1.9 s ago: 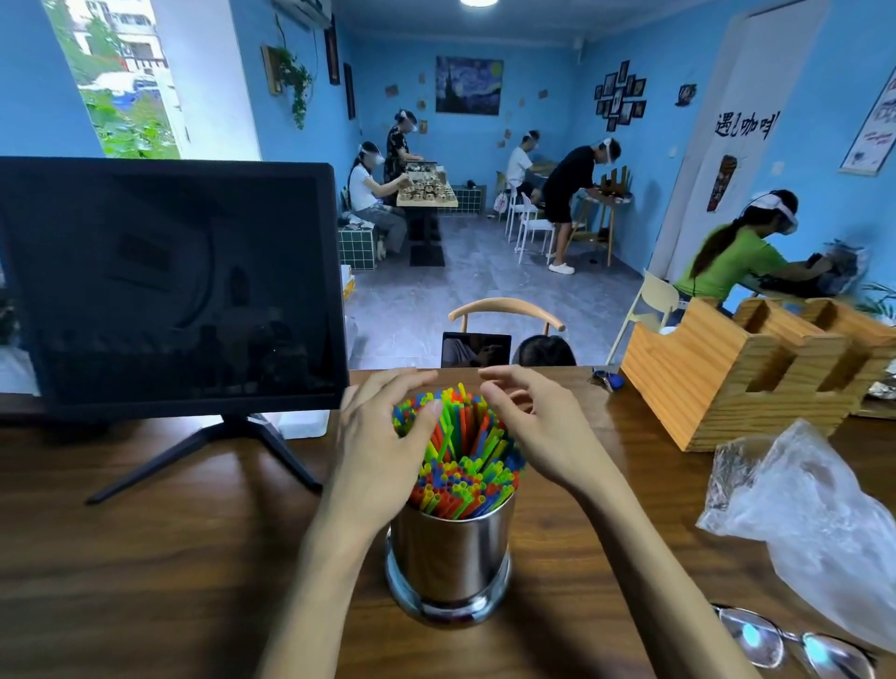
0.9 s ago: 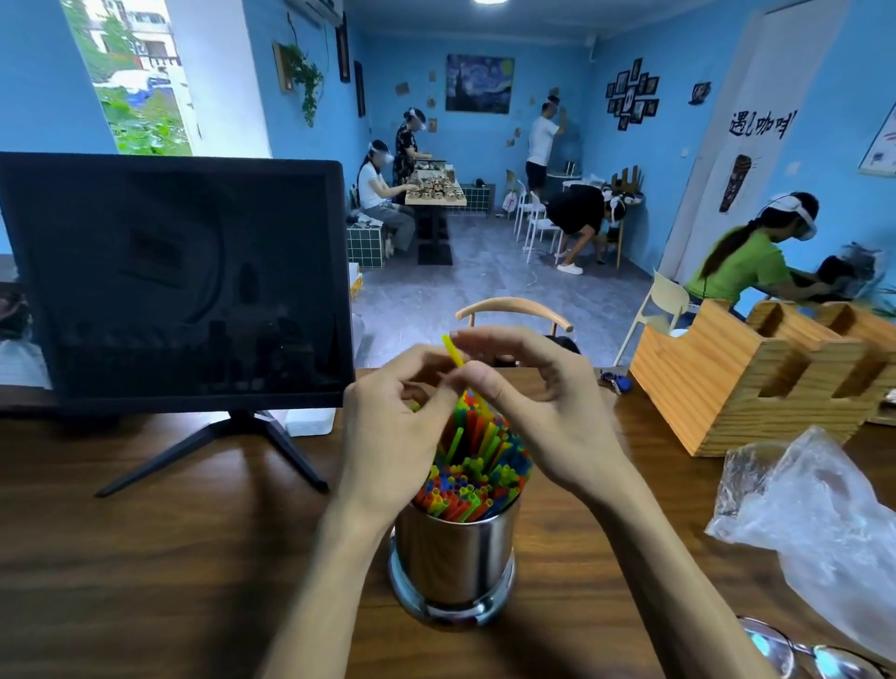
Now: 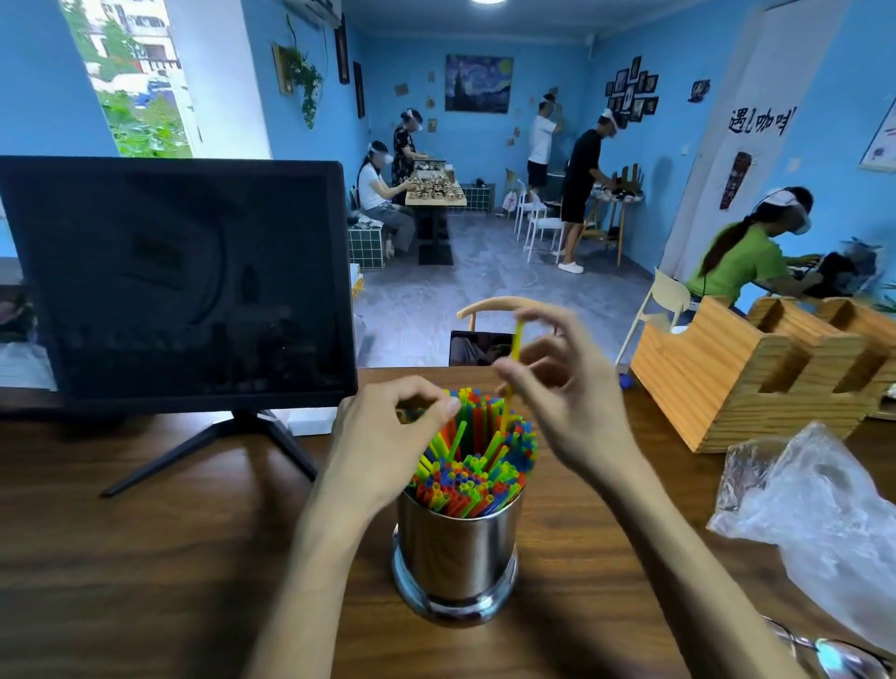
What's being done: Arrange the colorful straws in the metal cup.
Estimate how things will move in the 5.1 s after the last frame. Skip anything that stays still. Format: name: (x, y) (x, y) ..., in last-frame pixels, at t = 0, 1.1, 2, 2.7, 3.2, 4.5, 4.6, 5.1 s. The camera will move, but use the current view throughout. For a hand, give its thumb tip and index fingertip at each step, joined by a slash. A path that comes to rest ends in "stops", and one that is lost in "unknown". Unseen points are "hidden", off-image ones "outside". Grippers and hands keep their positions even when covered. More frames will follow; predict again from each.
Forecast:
blue straw: hidden hidden hidden (447, 399) (492, 361) hidden hidden hidden
left hand: (456, 397)/(452, 406) (459, 414)/(459, 409) (488, 420)/(476, 387) (461, 383)/(455, 340) (382, 340)/(373, 351) (436, 416)/(440, 402) stops
right hand: (500, 362)/(511, 323) (502, 425)/(507, 403) (518, 369)/(505, 377) (462, 423)/(483, 389) (552, 372)/(542, 363) (503, 414)/(461, 401) (512, 414)/(464, 404) (509, 426)/(468, 422)

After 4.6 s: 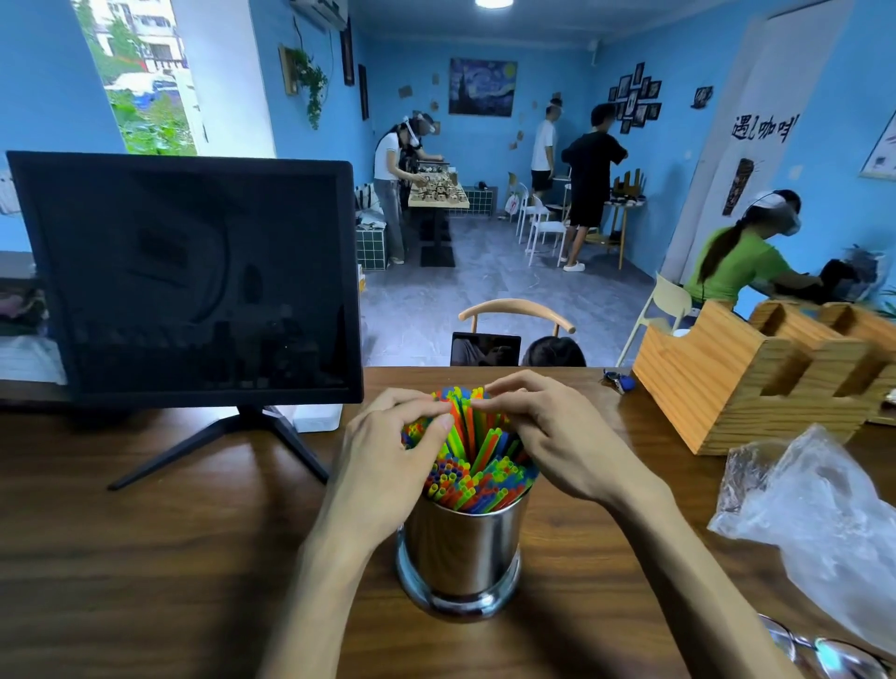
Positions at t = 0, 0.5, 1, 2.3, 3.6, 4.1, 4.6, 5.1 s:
bunch of colorful straws: (469, 455) (467, 454) (470, 452) (491, 452) (472, 452) (471, 454) (474, 453) (499, 456)
orange-yellow straw: hidden hidden hidden hidden hidden hidden (480, 396) (493, 380)
left hand: (444, 412)/(446, 400) (442, 410)/(446, 399) (443, 409)/(446, 399) (494, 420)/(493, 409) (427, 406)/(434, 391) (428, 411)/(436, 403) (448, 394)/(450, 383) (488, 394)/(474, 335)
right hand: (517, 412)/(470, 402) (515, 422)/(474, 418) (500, 428)/(486, 421) (553, 311)/(549, 294) (492, 409)/(495, 413) (468, 390)/(463, 392) (469, 356)/(465, 364) (488, 344)/(500, 336)

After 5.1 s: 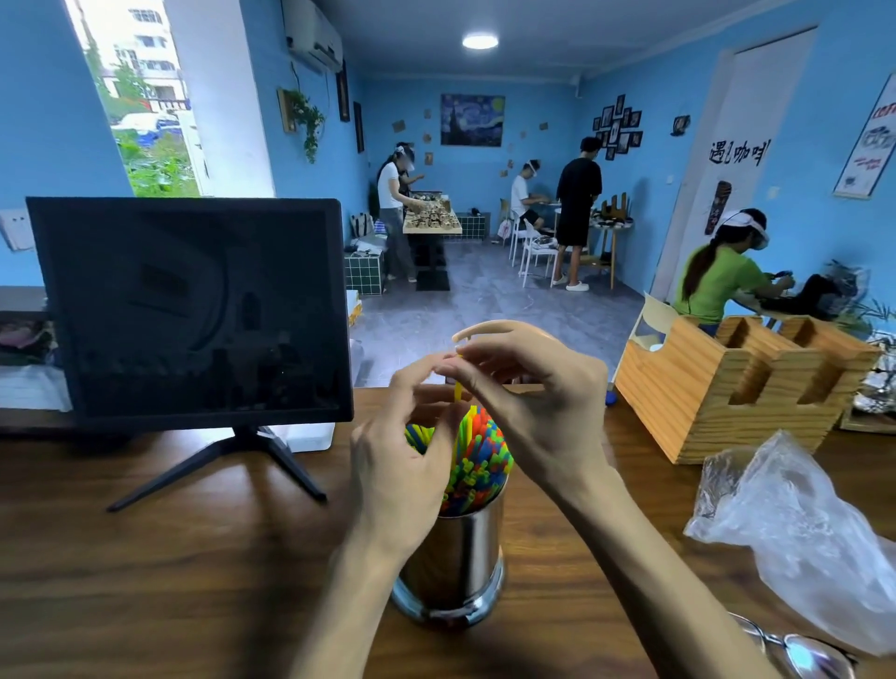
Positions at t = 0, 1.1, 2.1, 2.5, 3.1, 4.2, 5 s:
bunch of colorful straws: (466, 459) (450, 462) (450, 460) (452, 459) (467, 453) (467, 453) (447, 461)
blue straw: hidden hidden (479, 408) (489, 408) (498, 327) (424, 422) hidden
left hand: (457, 404)/(441, 351) (421, 423)/(419, 433) (412, 416)/(416, 407) (409, 419)/(417, 410) (454, 381)/(472, 385) (422, 398)/(414, 362) (388, 431)/(392, 428)
right hand: (453, 359)/(464, 352) (464, 396)/(461, 406) (485, 387)/(471, 387) (492, 391)/(477, 377) (545, 263)/(552, 241) (488, 414)/(485, 418) (494, 427)/(480, 427)

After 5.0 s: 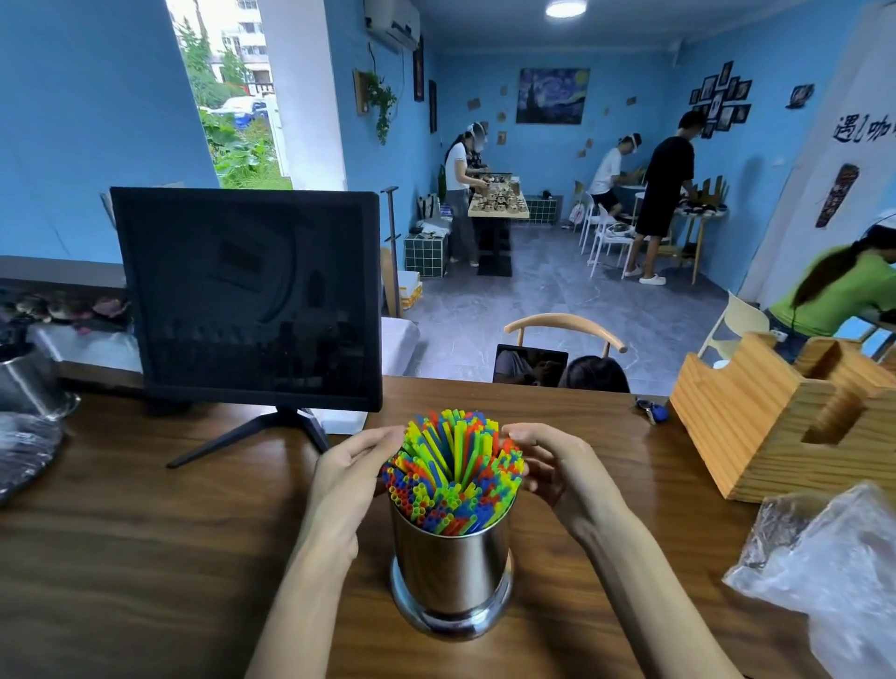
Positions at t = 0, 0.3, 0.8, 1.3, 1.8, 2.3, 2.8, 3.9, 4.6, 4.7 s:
yellow straw: hidden (509, 425) (445, 393) (527, 375) hidden hidden hidden hidden hidden hidden
left hand: (400, 433)/(406, 429) (420, 400)/(427, 401) (438, 382)/(419, 337) (443, 431)/(440, 441) (436, 431)/(439, 440) (456, 417)/(454, 418) (386, 363)/(355, 334) (459, 457)/(454, 398) (459, 441)/(464, 418) (459, 442)/(464, 417)
right hand: (510, 441)/(497, 438) (507, 387)/(505, 374) (464, 408)/(454, 401) (571, 332)/(567, 326) (472, 415)/(476, 416) (478, 416)/(504, 424) (470, 417)/(460, 422) (460, 416)/(459, 423) (468, 424)/(463, 423) (468, 423)/(466, 420)

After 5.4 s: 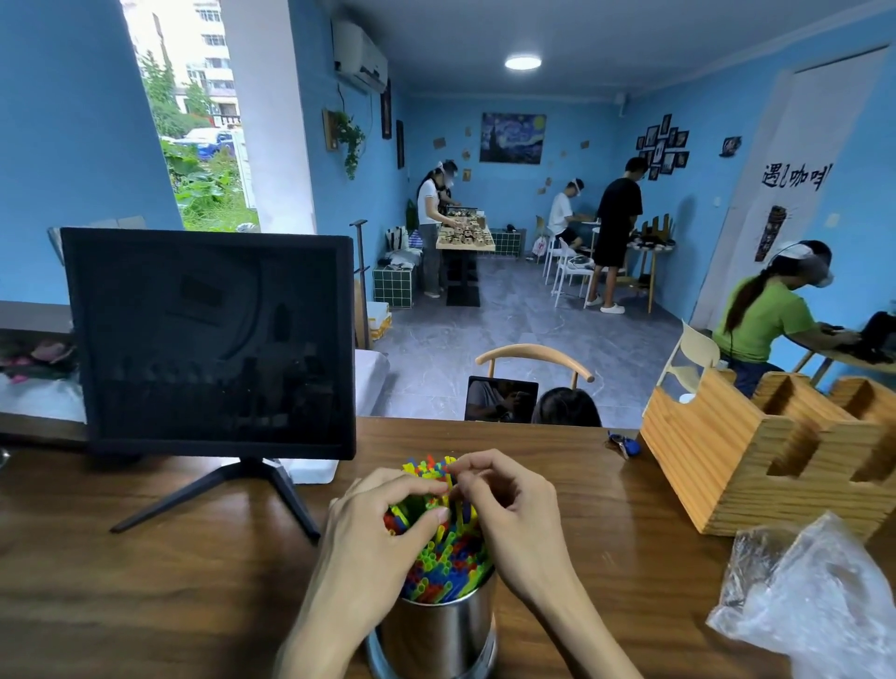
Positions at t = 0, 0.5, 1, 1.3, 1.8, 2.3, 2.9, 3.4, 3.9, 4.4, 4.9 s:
blue straw: hidden hidden hidden (408, 522) (448, 456) (497, 458) hidden hidden hidden hidden hidden
blue straw: hidden hidden hidden hidden hidden hidden (433, 489) (416, 458) (488, 478) hidden hidden
left hand: (447, 508)/(450, 475) (435, 514)/(442, 500) (441, 520)/(456, 510) (415, 472)/(417, 466) (328, 446)/(332, 442) (419, 503)/(423, 504) (438, 497)/(439, 462) (351, 451)/(329, 432) (427, 512)/(427, 522) (427, 486)/(440, 455) (423, 487)/(435, 469)
right hand: (465, 475)/(453, 479) (452, 500)/(440, 482) (463, 498)/(452, 476) (443, 518)/(433, 506) (509, 467)/(504, 454) (492, 448)/(514, 410) (452, 480)/(453, 469) (473, 473)/(475, 472) (480, 453)/(483, 434) (452, 484)/(436, 467) (451, 486)/(451, 477)

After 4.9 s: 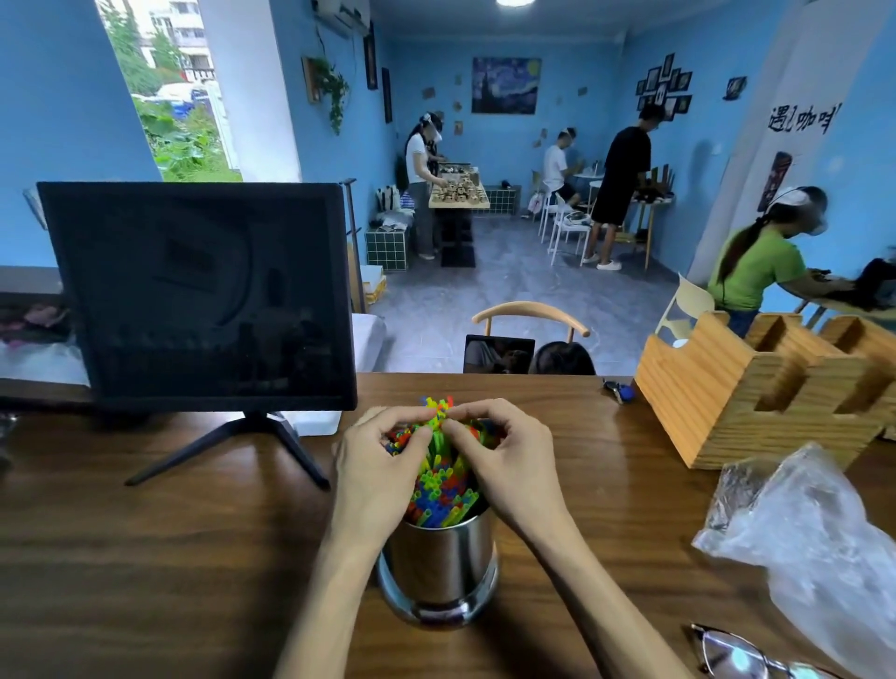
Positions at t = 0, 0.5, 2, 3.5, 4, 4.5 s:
metal cup: (438, 564) (438, 564) (438, 564) hidden hidden (463, 473)
bunch of colorful straws: (440, 469) (445, 471) (447, 472) hidden hidden (469, 396)

